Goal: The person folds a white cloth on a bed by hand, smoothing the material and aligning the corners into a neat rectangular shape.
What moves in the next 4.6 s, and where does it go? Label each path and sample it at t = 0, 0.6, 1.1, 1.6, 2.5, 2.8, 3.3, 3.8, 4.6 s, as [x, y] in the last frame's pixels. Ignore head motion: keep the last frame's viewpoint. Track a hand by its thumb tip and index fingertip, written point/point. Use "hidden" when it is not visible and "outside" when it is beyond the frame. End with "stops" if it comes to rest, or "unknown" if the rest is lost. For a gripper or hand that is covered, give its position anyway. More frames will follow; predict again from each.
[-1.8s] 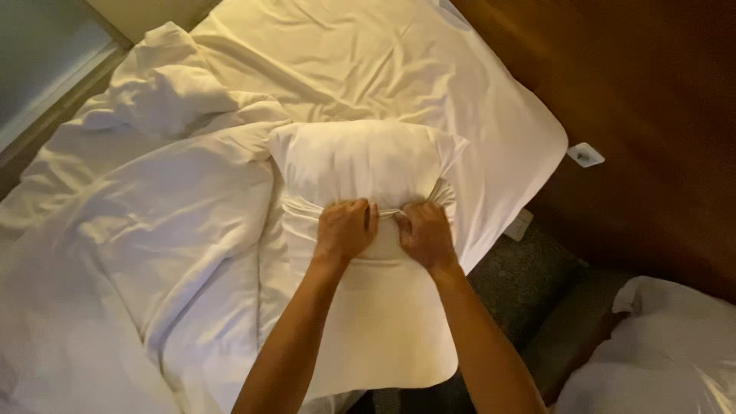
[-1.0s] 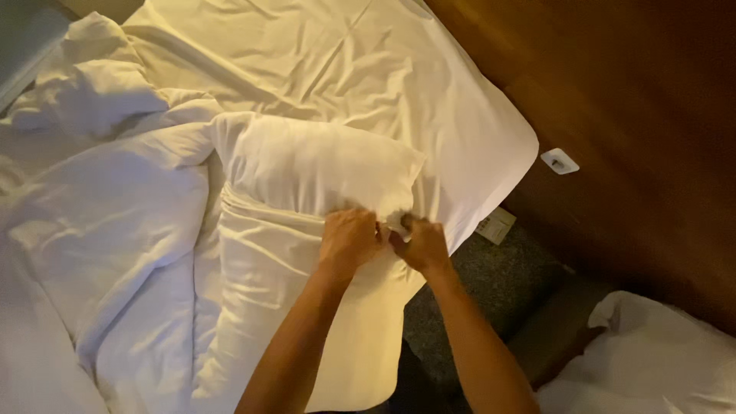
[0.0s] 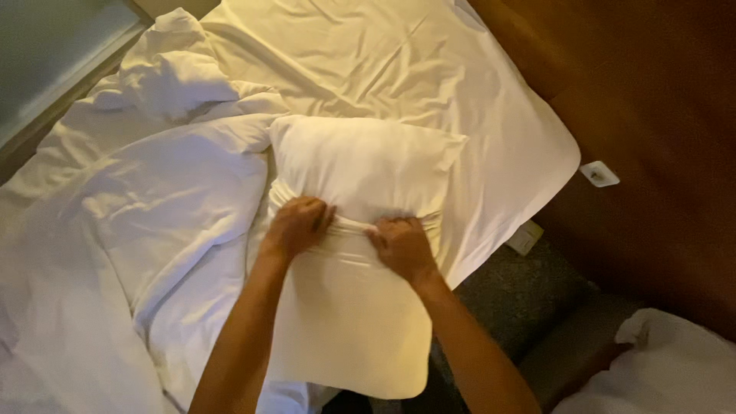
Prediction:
white pillow with pillowcase: [357, 247] [347, 247] [351, 254] [367, 265] [397, 238] [400, 225] [399, 228] [341, 234] [340, 223]
left hand: [336, 206]/[323, 218] [307, 212]/[302, 220] [286, 252]/[276, 247] [314, 300]/[324, 295] [364, 264]/[385, 275] [341, 257]/[328, 250] [333, 257]/[338, 266] [308, 270]/[310, 275] [346, 185]/[353, 157]
right hand: [367, 229]/[380, 233] [323, 223]/[339, 239] [320, 236]/[326, 236] [360, 318]/[408, 293] [388, 281]/[443, 250] [422, 261]/[445, 241] [450, 255]/[461, 238] [411, 260]/[416, 249] [366, 183]/[380, 172]

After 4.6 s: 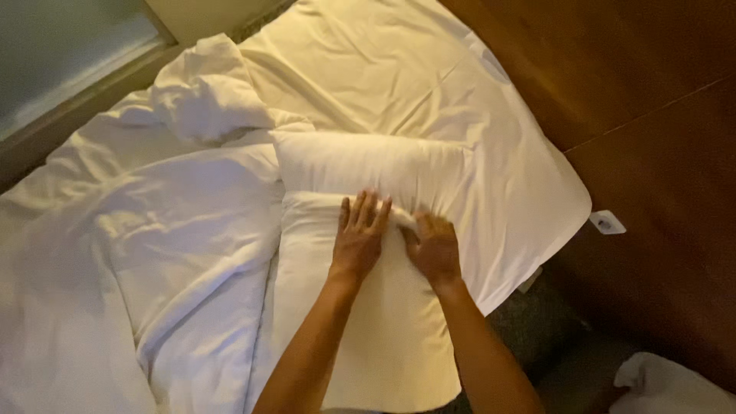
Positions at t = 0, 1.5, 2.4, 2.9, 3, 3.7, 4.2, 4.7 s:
left hand: [377, 226]/[388, 200] [364, 246]/[357, 244] [434, 272]/[421, 274] [360, 249]/[344, 259] [349, 253]/[334, 265] [326, 266]/[318, 273] [302, 270]/[295, 276] [292, 340]/[293, 342]
right hand: [398, 226]/[413, 215] [364, 258]/[384, 257] [430, 281]/[435, 274] [417, 269]/[428, 272] [406, 267]/[414, 261] [320, 282]/[333, 280] [316, 274]/[325, 278] [319, 370]/[347, 343]

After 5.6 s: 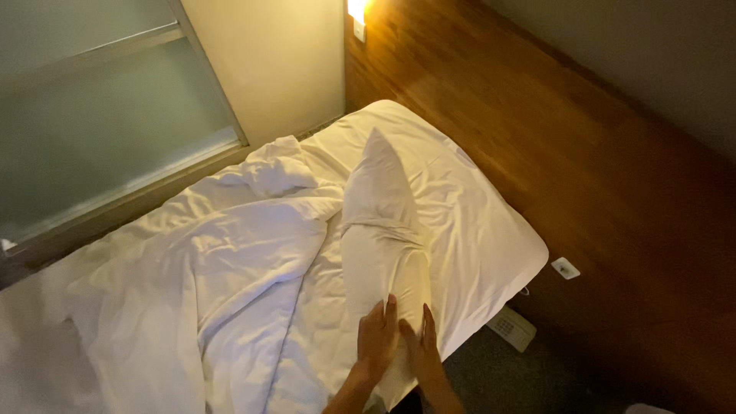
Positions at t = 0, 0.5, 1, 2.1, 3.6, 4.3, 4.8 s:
white pillow with pillowcase: [385, 253] [403, 266] [425, 269] [369, 267] [364, 270] [366, 269] [372, 273]
left hand: [393, 301]/[394, 321] [364, 309]/[373, 321] [360, 309]/[368, 319] [348, 266]/[341, 251] [335, 291]/[317, 292] [371, 290]/[361, 289] [415, 306]/[407, 306]
right hand: [410, 326]/[426, 309] [413, 304]/[436, 297] [472, 298]/[469, 292] [420, 274]/[423, 270] [344, 276]/[354, 280] [398, 275]/[405, 275] [419, 286]/[423, 293]

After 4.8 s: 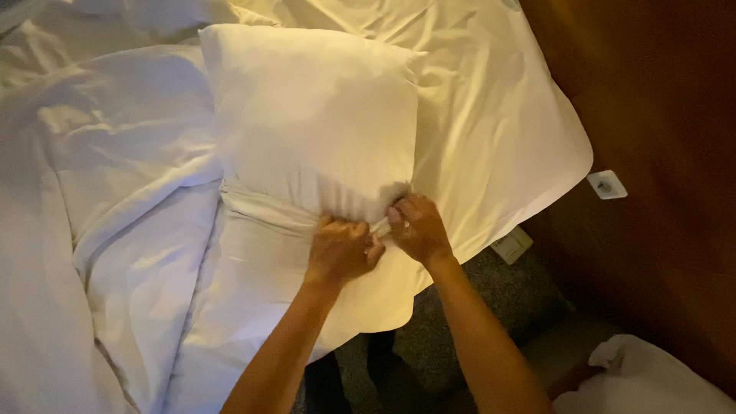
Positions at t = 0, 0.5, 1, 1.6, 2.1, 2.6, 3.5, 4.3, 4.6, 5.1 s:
white pillow with pillowcase: [313, 186] [313, 199] [305, 187] [312, 182] [320, 176] [378, 185] [343, 142] [337, 138] [333, 140] [326, 145]
left hand: [375, 240]/[364, 239] [338, 225]/[333, 215] [235, 212]/[230, 217] [242, 233]/[256, 261] [303, 256]/[324, 262] [293, 245]/[292, 250] [236, 168]/[246, 188] [351, 161]/[342, 118] [332, 178]/[324, 168] [269, 193]/[254, 187]
right hand: [386, 210]/[391, 218] [351, 232]/[356, 212] [274, 240]/[272, 218] [256, 263]/[331, 237] [315, 257]/[359, 233] [410, 249]/[415, 238] [428, 198]/[423, 191] [391, 166]/[401, 158] [354, 173]/[357, 149] [302, 191]/[311, 159]

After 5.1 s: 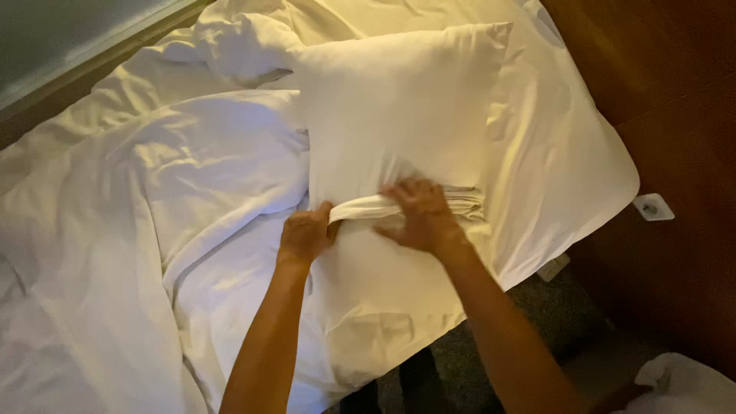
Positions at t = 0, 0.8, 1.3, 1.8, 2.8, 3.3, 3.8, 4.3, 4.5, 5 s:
white pillow with pillowcase: [397, 178] [398, 182] [409, 180] [408, 189] [400, 185] [409, 182] [437, 171] [451, 182] [457, 179] [477, 207]
left hand: [339, 221]/[326, 216] [408, 254]/[406, 227] [451, 260]/[458, 235] [443, 264]/[442, 248] [332, 271]/[299, 274] [364, 268]/[360, 261] [464, 332]/[460, 323] [414, 281]/[423, 279] [386, 257]/[398, 259] [382, 234]/[391, 251]
right hand: [380, 223]/[387, 193] [416, 242]/[420, 226] [444, 250]/[455, 234] [459, 262]/[463, 248] [343, 289]/[343, 271] [371, 283]/[427, 253] [480, 276]/[460, 265] [433, 290]/[476, 254] [482, 276]/[498, 252] [511, 285]/[510, 278]

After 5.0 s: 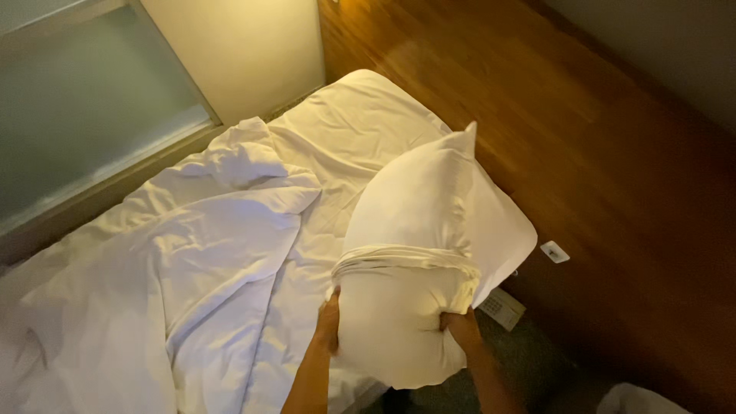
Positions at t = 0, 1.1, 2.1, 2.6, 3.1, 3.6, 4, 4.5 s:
white pillow with pillowcase: [408, 259] [354, 221] [350, 226] [355, 225] [359, 227] [358, 236] [354, 242] [354, 235]
left hand: [335, 282]/[346, 298] [378, 263]/[379, 236] [329, 296]/[324, 278] [338, 298]/[337, 280] [387, 312]/[384, 295] [389, 330]/[390, 322] [350, 316]/[340, 296] [314, 311]/[290, 280]
right hand: [446, 320]/[446, 315] [403, 262]/[405, 242] [337, 294]/[331, 273] [381, 291]/[381, 278] [408, 301]/[410, 291] [406, 329]/[408, 316] [374, 317]/[377, 300] [323, 315]/[313, 300]

